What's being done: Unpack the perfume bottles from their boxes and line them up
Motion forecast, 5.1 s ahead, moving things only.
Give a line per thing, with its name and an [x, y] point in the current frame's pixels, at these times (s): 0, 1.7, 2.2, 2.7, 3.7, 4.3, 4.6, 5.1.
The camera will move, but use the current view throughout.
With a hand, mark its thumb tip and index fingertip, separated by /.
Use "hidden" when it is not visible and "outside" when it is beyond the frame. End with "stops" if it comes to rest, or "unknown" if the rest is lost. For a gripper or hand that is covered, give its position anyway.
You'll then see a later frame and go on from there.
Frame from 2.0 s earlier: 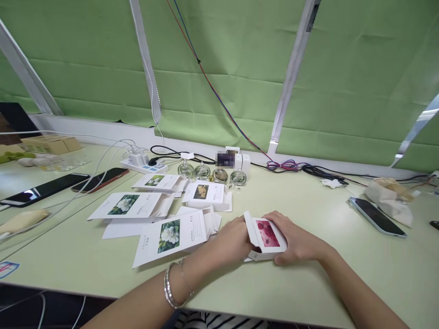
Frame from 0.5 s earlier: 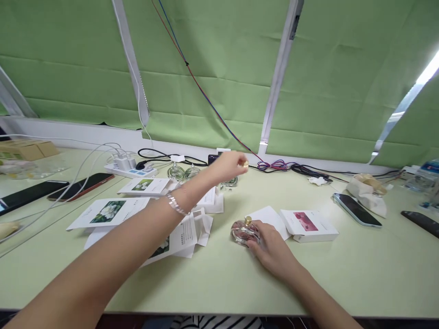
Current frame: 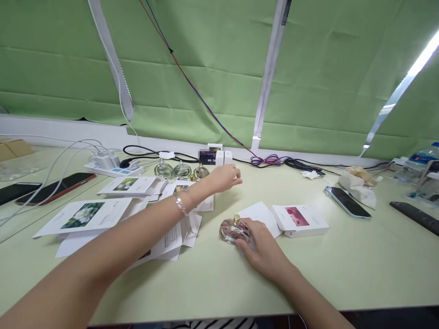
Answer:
white perfume box with pink flower picture: [301, 219] [301, 219] [301, 219] [301, 219] [267, 181] [252, 205] [285, 199] [243, 212]
white inner cardboard sleeve: [261, 218] [261, 218] [261, 218] [261, 218] [261, 218] [261, 218] [261, 218] [234, 230]
round pink perfume bottle: [234, 230] [266, 181] [246, 172] [239, 176] stops
flattened box with white flower picture: [156, 244] [156, 244] [156, 244] [156, 244] [156, 244] [156, 244] [156, 244] [143, 249]
left hand: [240, 185]/[236, 185] [235, 183]/[236, 183] [229, 183]/[231, 188] [242, 183]/[241, 184] [252, 201]/[258, 199] [244, 221]/[241, 213] [244, 278]/[239, 262] [147, 273]/[167, 245]
right hand: [241, 241]/[235, 228] [270, 187]/[268, 179] [248, 175]/[248, 174] [260, 172]/[256, 167] [276, 185]/[260, 168] [257, 211]/[253, 197] [290, 215]/[282, 201] [251, 231]/[246, 217]

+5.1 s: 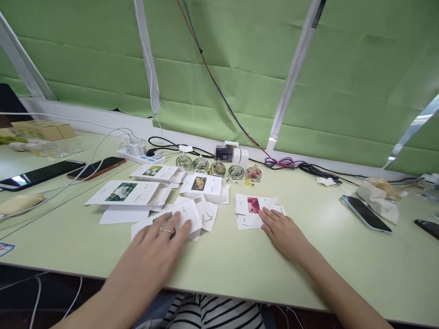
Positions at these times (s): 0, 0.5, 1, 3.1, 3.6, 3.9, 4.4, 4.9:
white perfume box with pink flower picture: [257, 207] [255, 192] stops
white inner cardboard sleeve: [248, 222] [247, 204] [247, 206] hidden [249, 205] stops
flattened box with white flower picture: [169, 225] [175, 216] [182, 219] [177, 208] stops
white perfume box with pink flower picture: hidden hidden hidden hidden [240, 249] [245, 241] [244, 288] [267, 273]
left hand: [174, 244]/[190, 225] [153, 242]/[182, 221] [191, 236]/[194, 221] [219, 212]/[221, 184] [232, 247]/[231, 231] [238, 251]/[239, 214] [240, 271]/[246, 273] [236, 273]/[247, 264]
right hand: [264, 225]/[259, 212] [260, 208]/[257, 196] [260, 209]/[256, 198] unknown

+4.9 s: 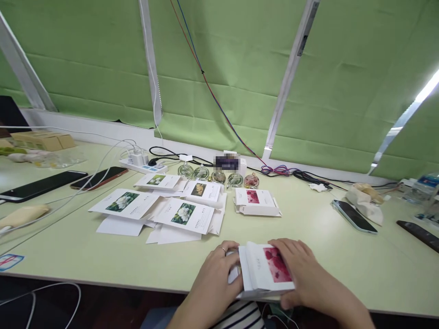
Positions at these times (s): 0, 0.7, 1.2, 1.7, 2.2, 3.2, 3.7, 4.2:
white perfume box with pink flower picture: [270, 269] [329, 251] stops
white inner cardboard sleeve: [237, 272] [254, 270] [259, 261] [262, 257] [256, 254] [261, 238] stops
round pink perfume bottle: hidden hidden [241, 269] [235, 267] [229, 270] [240, 252] [237, 256] [237, 256]
gold bottle cap: hidden [235, 269] [221, 273] [217, 272] [208, 276] [242, 240] [277, 164] [262, 187]
left hand: [242, 273]/[251, 264] [232, 274]/[242, 262] [214, 279]/[222, 270] [214, 289]/[225, 253] [205, 279]/[224, 258] [241, 260]/[242, 243] [238, 266]/[240, 255] [238, 269]/[241, 253]
right hand: [287, 303]/[270, 244] [266, 304]/[250, 242] [282, 266]/[263, 241] [291, 259]/[268, 227] [255, 276]/[243, 248] [236, 252]/[234, 241] [274, 168]/[275, 167] [263, 175]/[264, 177]

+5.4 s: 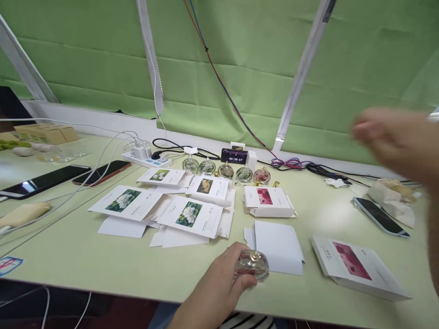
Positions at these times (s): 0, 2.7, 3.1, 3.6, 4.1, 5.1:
white perfume box with pink flower picture: [357, 267] [307, 267] [280, 256] [273, 265] [301, 231] [261, 246]
round pink perfume bottle: [251, 265] [278, 179] stops
left hand: [250, 278]/[253, 266] [271, 275]/[269, 246] [246, 254]/[244, 238] [253, 259]/[232, 227] [239, 252]/[229, 241] [253, 259]/[261, 256]
right hand: [337, 136]/[339, 155] [304, 287]/[296, 238] [289, 267]/[283, 237] [277, 279]/[275, 238] [313, 269]/[312, 239] [241, 158]/[250, 155]

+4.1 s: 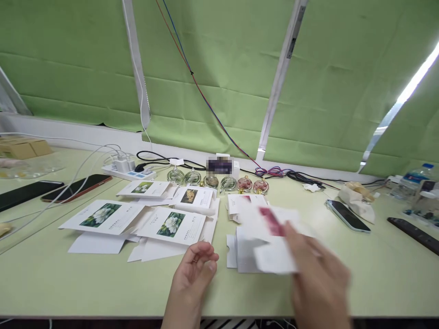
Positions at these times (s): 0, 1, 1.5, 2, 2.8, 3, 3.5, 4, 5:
white perfume box with pink flower picture: [276, 233] [244, 253] [250, 258] [253, 253] [258, 251] stops
white perfume box with printed text: hidden hidden [273, 137] [341, 269] [207, 293] [210, 296] [210, 289] [211, 302] outside
left hand: [217, 257]/[210, 248] [236, 267]/[244, 263] [247, 289]/[246, 262] [247, 278]/[253, 255] [200, 290]/[180, 280] [197, 289]/[189, 264] [205, 292]/[211, 271] outside outside
right hand: [284, 266]/[284, 239] [226, 170]/[234, 166] [281, 129]/[289, 121] [356, 253]/[374, 236] [218, 300]/[233, 262] [219, 300]/[230, 261] [216, 300]/[228, 262] [212, 302]/[227, 262] outside/[214, 311]

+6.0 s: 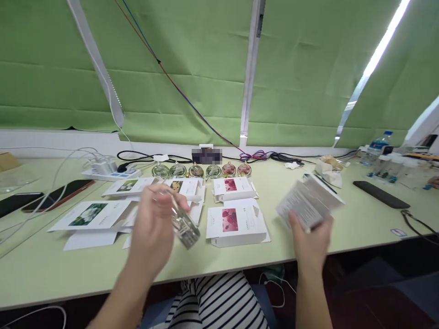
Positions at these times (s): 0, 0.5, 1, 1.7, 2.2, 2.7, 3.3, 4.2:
white perfume box with printed text: [308, 205] [280, 199] stops
round clear perfume bottle: [199, 243] [198, 250] [183, 255] [192, 249] [194, 249] [193, 252] [181, 267] [187, 258]
silver bottle cap: [186, 222] [186, 233] [190, 236] [275, 164] [250, 183] [249, 181] stops
right hand: [289, 218]/[310, 213] [293, 211]/[309, 207] [180, 244]/[183, 238] [255, 169]/[261, 153] [244, 187]/[247, 182] [243, 159]/[245, 160] [202, 207]/[208, 208] [284, 163]/[286, 165]

